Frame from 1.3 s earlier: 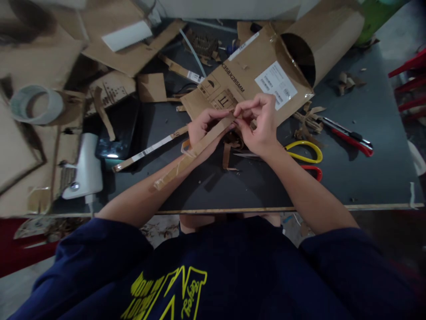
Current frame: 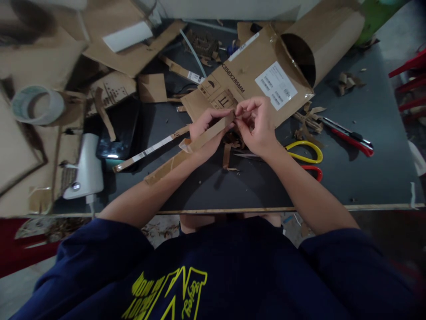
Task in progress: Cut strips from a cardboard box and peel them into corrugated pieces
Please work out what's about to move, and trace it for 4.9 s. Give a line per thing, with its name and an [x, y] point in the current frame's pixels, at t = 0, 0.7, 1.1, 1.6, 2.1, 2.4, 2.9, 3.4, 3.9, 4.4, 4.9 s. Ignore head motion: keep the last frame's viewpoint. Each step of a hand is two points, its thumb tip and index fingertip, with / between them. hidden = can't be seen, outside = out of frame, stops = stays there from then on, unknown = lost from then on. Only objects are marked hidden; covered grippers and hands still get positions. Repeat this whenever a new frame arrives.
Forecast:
long brown corrugated cardboard strip: [193, 147] [188, 83] [209, 66] [217, 62] [195, 79] [198, 85] [218, 80] [235, 98] [236, 85] [255, 90] [248, 125]
left hand: [234, 124]/[230, 114] [230, 120]/[235, 110] [227, 119]/[231, 109] [229, 122]/[231, 111] [229, 122]/[223, 116] [230, 121]/[222, 116] [233, 121]/[230, 123] [235, 121]/[237, 126] [229, 117]/[236, 121] [237, 127]/[231, 135] [234, 125]/[235, 125]
right hand: [237, 119]/[243, 112] [233, 127]/[228, 120] [235, 126]/[230, 120] [235, 125]/[230, 120] [234, 126]/[228, 119] [234, 124]/[230, 121] [236, 120]/[235, 124] [241, 114]/[242, 125] [236, 122]/[239, 117] [234, 126]/[226, 118] [238, 123]/[231, 117]

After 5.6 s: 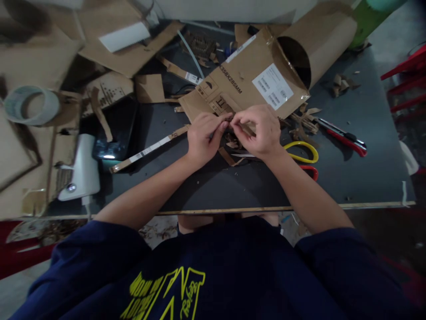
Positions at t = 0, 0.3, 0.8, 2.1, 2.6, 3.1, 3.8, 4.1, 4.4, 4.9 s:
long brown corrugated cardboard strip: [248, 129] [246, 128] [246, 127] [242, 128] [274, 121] [275, 120] [276, 117] [275, 130] [272, 131] [269, 133]
left hand: [227, 125]/[234, 118] [227, 128]/[234, 119] [226, 128]/[235, 121] [225, 127]/[231, 127] [224, 130]/[229, 129] [225, 128]/[230, 126] [225, 129]/[231, 128] [227, 128]/[230, 134] [229, 123]/[228, 140] [229, 120]/[228, 139]
right hand: [233, 127]/[232, 121] [235, 123]/[235, 121] [235, 126]/[233, 125] [234, 125]/[227, 122] [231, 127]/[220, 122] [230, 129]/[224, 127] [233, 126]/[224, 121] [232, 122]/[224, 125] [230, 123]/[225, 127] [235, 126]/[233, 131]

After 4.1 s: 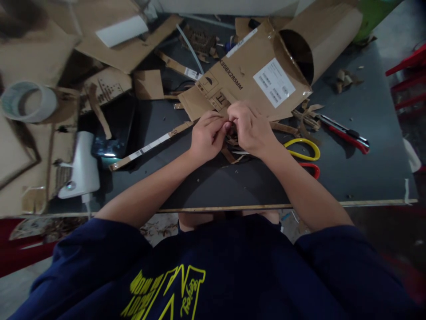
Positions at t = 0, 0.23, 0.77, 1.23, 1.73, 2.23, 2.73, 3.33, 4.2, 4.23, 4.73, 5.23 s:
long brown corrugated cardboard strip: [276, 126] [274, 128] [270, 130] [238, 127] [280, 129] [279, 133] [278, 132] [278, 133] [252, 92] [244, 86] [204, 92] [203, 101]
left hand: [228, 124]/[231, 131] [229, 120]/[228, 137] [230, 116]/[229, 136] [219, 106]/[223, 126] [224, 116]/[228, 128] [227, 115]/[229, 131] [228, 112]/[228, 129] [227, 115]/[227, 133] [225, 121]/[226, 132] [227, 122]/[226, 131] [227, 124]/[225, 122] [228, 124]/[227, 122]
right hand: [232, 118]/[224, 121] [231, 119]/[226, 124] [236, 122]/[233, 128] [252, 113]/[245, 119] [229, 121]/[227, 116] [229, 121]/[221, 118] [230, 123]/[227, 116] [230, 125]/[219, 119] [241, 121]/[234, 118] [241, 121]/[233, 117] [233, 121]/[226, 114] [236, 118]/[230, 118]

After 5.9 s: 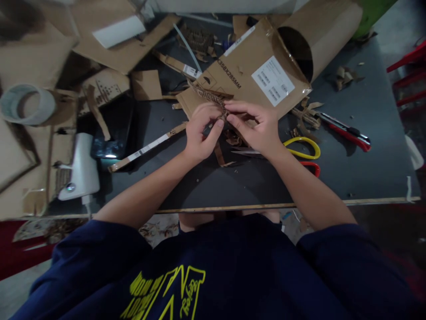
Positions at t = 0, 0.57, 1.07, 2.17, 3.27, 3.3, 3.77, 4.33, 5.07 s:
right hand: [230, 118]/[224, 110] [233, 115]/[227, 114] [233, 114]/[227, 112] [230, 120]/[223, 111] [231, 120]/[225, 118] [230, 120]/[225, 118] [230, 122]/[221, 119] [226, 121]/[225, 108] [233, 115]/[228, 116]

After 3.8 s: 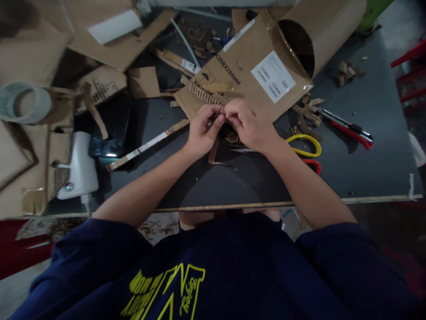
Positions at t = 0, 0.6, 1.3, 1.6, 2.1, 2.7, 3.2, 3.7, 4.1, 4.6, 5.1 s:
long brown corrugated cardboard strip: [201, 92] [205, 93] [204, 87] [206, 87] [214, 89] [226, 82] [227, 81] [257, 74] [261, 80] [250, 79] [227, 66]
left hand: [224, 117]/[225, 118] [220, 118]/[222, 113] [222, 122]/[223, 119] [220, 122]/[222, 119] [229, 127]/[217, 98] [226, 120]/[220, 109] [230, 121]/[223, 112] [230, 124]/[220, 119] [230, 122]/[221, 119] [229, 119]/[224, 114] [225, 119]/[225, 105]
right hand: [229, 120]/[220, 117] [225, 118]/[224, 105] [231, 112]/[227, 113] [232, 112]/[228, 113] [232, 115]/[226, 112] [230, 117]/[224, 113] [229, 113]/[227, 114] [230, 112]/[228, 115] [229, 112]/[230, 113] [236, 105]/[234, 108] [225, 119]/[223, 101]

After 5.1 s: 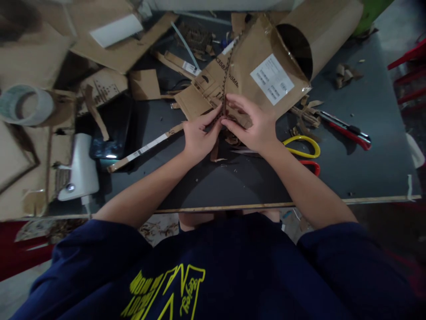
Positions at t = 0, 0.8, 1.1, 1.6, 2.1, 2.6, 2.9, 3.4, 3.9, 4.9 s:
long brown corrugated cardboard strip: [227, 69] [216, 87] [216, 91] [219, 88] [223, 80] [229, 78] [241, 77] [251, 85] [238, 100] [234, 118]
left hand: [225, 121]/[225, 107] [226, 123]/[230, 114] [227, 122]/[230, 115] [225, 120]/[228, 114] [233, 128]/[223, 112] [228, 123]/[224, 110] [225, 119]/[228, 110] [225, 117]/[228, 111] [232, 123]/[234, 121] [241, 140]/[239, 140]
right hand: [225, 121]/[223, 103] [233, 111]/[229, 114] [240, 106]/[235, 111] [239, 110]/[236, 101] [227, 116]/[232, 110] [228, 118]/[230, 115] [228, 118]/[233, 109] [232, 106]/[242, 96] [238, 100]/[240, 101] [245, 130]/[252, 125]

